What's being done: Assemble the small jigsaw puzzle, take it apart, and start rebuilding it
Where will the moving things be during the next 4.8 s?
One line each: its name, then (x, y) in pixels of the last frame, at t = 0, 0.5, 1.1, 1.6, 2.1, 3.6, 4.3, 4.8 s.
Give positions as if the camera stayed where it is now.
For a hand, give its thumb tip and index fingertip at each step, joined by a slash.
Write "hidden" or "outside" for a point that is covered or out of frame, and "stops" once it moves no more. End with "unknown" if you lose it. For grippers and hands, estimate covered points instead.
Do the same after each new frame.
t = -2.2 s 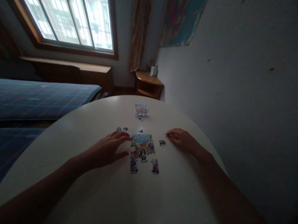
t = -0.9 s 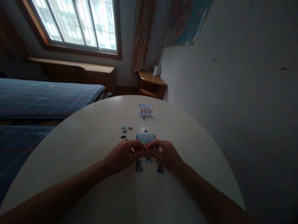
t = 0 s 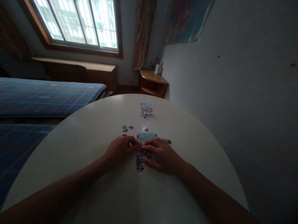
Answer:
multicolored edge puzzle piece: hidden hidden (167, 143) (165, 143) (159, 149) (159, 155) stops
left hand: (138, 145)/(138, 146) (139, 151)/(139, 150) (137, 157)/(142, 152) (138, 155)/(141, 153) (158, 202)/(167, 179) (159, 210)/(168, 181) stops
right hand: (144, 162)/(141, 149) (149, 154)/(146, 147) (169, 143)/(168, 141) (166, 144)/(162, 141) (161, 149)/(159, 148) (161, 157)/(161, 156) (162, 157)/(162, 155) (162, 154)/(161, 154)

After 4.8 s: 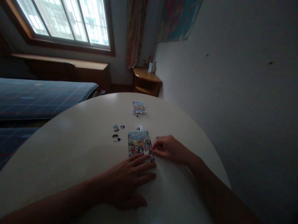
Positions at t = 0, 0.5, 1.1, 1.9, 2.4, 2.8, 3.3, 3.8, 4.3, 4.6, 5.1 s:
black puzzle piece: (115, 136) (115, 136) (115, 136) (115, 136) (115, 136) (115, 136) (114, 136) (115, 136) (132, 144) (138, 152) (142, 160)
left hand: (148, 208)/(158, 177) (146, 207)/(157, 178) (146, 207)/(158, 178) (141, 177)/(151, 158) (135, 157)/(144, 144) (120, 142)/(121, 138) (112, 138)/(113, 136) (113, 136)/(113, 136) (130, 145)/(130, 145) (135, 152)/(133, 154) (113, 142)/(114, 138)
right hand: (154, 152)/(154, 152) (154, 152)/(154, 152) (154, 151)/(152, 152) (160, 144)/(157, 138) (159, 139)/(156, 136) (160, 138)/(156, 134) (163, 137)/(157, 133) (162, 138)/(157, 133) (151, 142)/(150, 142) (142, 152)/(142, 152) (148, 160)/(145, 161)

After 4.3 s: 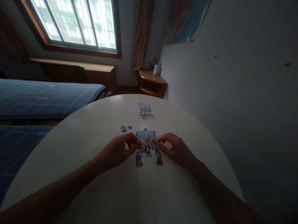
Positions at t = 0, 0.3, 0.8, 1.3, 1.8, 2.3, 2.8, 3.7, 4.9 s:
black puzzle piece: (139, 145) (145, 153) (149, 161) (148, 165) stops
white and dark puzzle piece: (144, 129) (144, 129) (144, 129) (144, 129) (144, 129) (144, 129) (144, 129) (145, 129) (128, 136)
blue and white puzzle piece: (167, 138) (167, 138) (167, 138) (167, 138) (167, 138) (167, 138) (168, 138) (169, 140) (165, 146)
left hand: (137, 146)/(137, 146) (143, 153)/(141, 155) (121, 142)/(121, 138) (120, 143)/(121, 142) (124, 141)/(125, 142) (128, 141)/(128, 141) (128, 137)/(130, 134) (139, 143)/(145, 128) (126, 136)/(129, 136)
right hand: (158, 143)/(157, 143) (150, 153)/(149, 153) (155, 162)/(152, 162) (153, 165)/(150, 166) (154, 165)/(151, 165) (167, 139)/(164, 136) (169, 139)/(167, 135) (168, 142)/(163, 135) (167, 147)/(164, 146)

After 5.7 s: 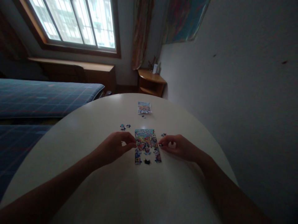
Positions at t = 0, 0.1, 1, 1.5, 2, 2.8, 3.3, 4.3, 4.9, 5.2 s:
white and dark puzzle piece: (136, 144) (140, 147) (142, 153) (146, 160) (146, 161) (142, 162) (142, 161) (141, 162) hidden hidden
blue and white puzzle piece: (161, 145) (159, 146) hidden hidden hidden hidden hidden hidden (159, 151) (166, 145)
left hand: (136, 145)/(135, 146) (140, 148)/(137, 150) (140, 156)/(142, 153) (144, 162)/(144, 163) (142, 161)/(144, 160) (136, 163)/(138, 162) (135, 163)/(138, 164) (135, 162)/(138, 163) (139, 169)/(147, 167) (140, 170)/(146, 170)
right hand: (162, 148)/(159, 146) (162, 149)/(158, 148) (148, 167)/(148, 160) (152, 164)/(151, 162) (151, 165)/(151, 162) (147, 165)/(147, 161) (147, 163)/(147, 160) (145, 163)/(146, 161) (160, 151)/(160, 152) (167, 148)/(167, 144)

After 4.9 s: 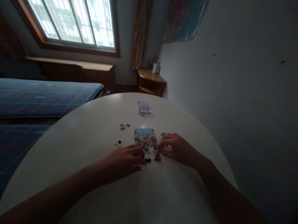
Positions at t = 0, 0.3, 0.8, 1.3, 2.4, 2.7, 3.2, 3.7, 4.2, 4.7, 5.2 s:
blue and white puzzle piece: (158, 150) (165, 144) (166, 146) (155, 150) (152, 157) (155, 157) stops
left hand: (138, 168)/(146, 166) (139, 169)/(146, 169) (137, 172)/(144, 171) (136, 173)/(144, 171) (137, 174)/(143, 170) (137, 174)/(144, 170) (143, 177)/(153, 162) (148, 181)/(153, 163) (148, 183)/(153, 166) stops
right hand: (159, 150)/(159, 151) (166, 148)/(166, 143) (166, 149)/(168, 147) (157, 151)/(153, 150) (151, 166)/(151, 158) (156, 165)/(154, 157) (158, 163)/(155, 160) (159, 162)/(155, 160) (160, 161)/(155, 162) (159, 162)/(155, 159) (158, 162)/(155, 159)

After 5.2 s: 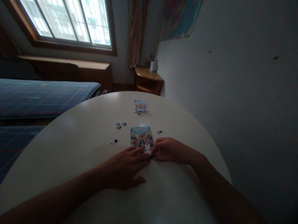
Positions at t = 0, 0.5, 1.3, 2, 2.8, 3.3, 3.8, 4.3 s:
bluish multicolored puzzle piece: (160, 132) (160, 132) (160, 133) (148, 138) (142, 143) (153, 140) (148, 144) (148, 144)
left hand: (146, 182)/(152, 164) (145, 179)/(152, 161) (135, 154)/(142, 148) (137, 145)/(140, 144) (138, 146)/(139, 145) (138, 152)/(143, 149) (138, 153)/(143, 155) (138, 154)/(143, 155)
right hand: (155, 159)/(152, 156) (154, 159)/(151, 157) (162, 134)/(161, 134) (150, 140)/(147, 136) (144, 146)/(145, 144) (153, 143)/(152, 139) (150, 146)/(148, 143) (150, 147)/(146, 143)

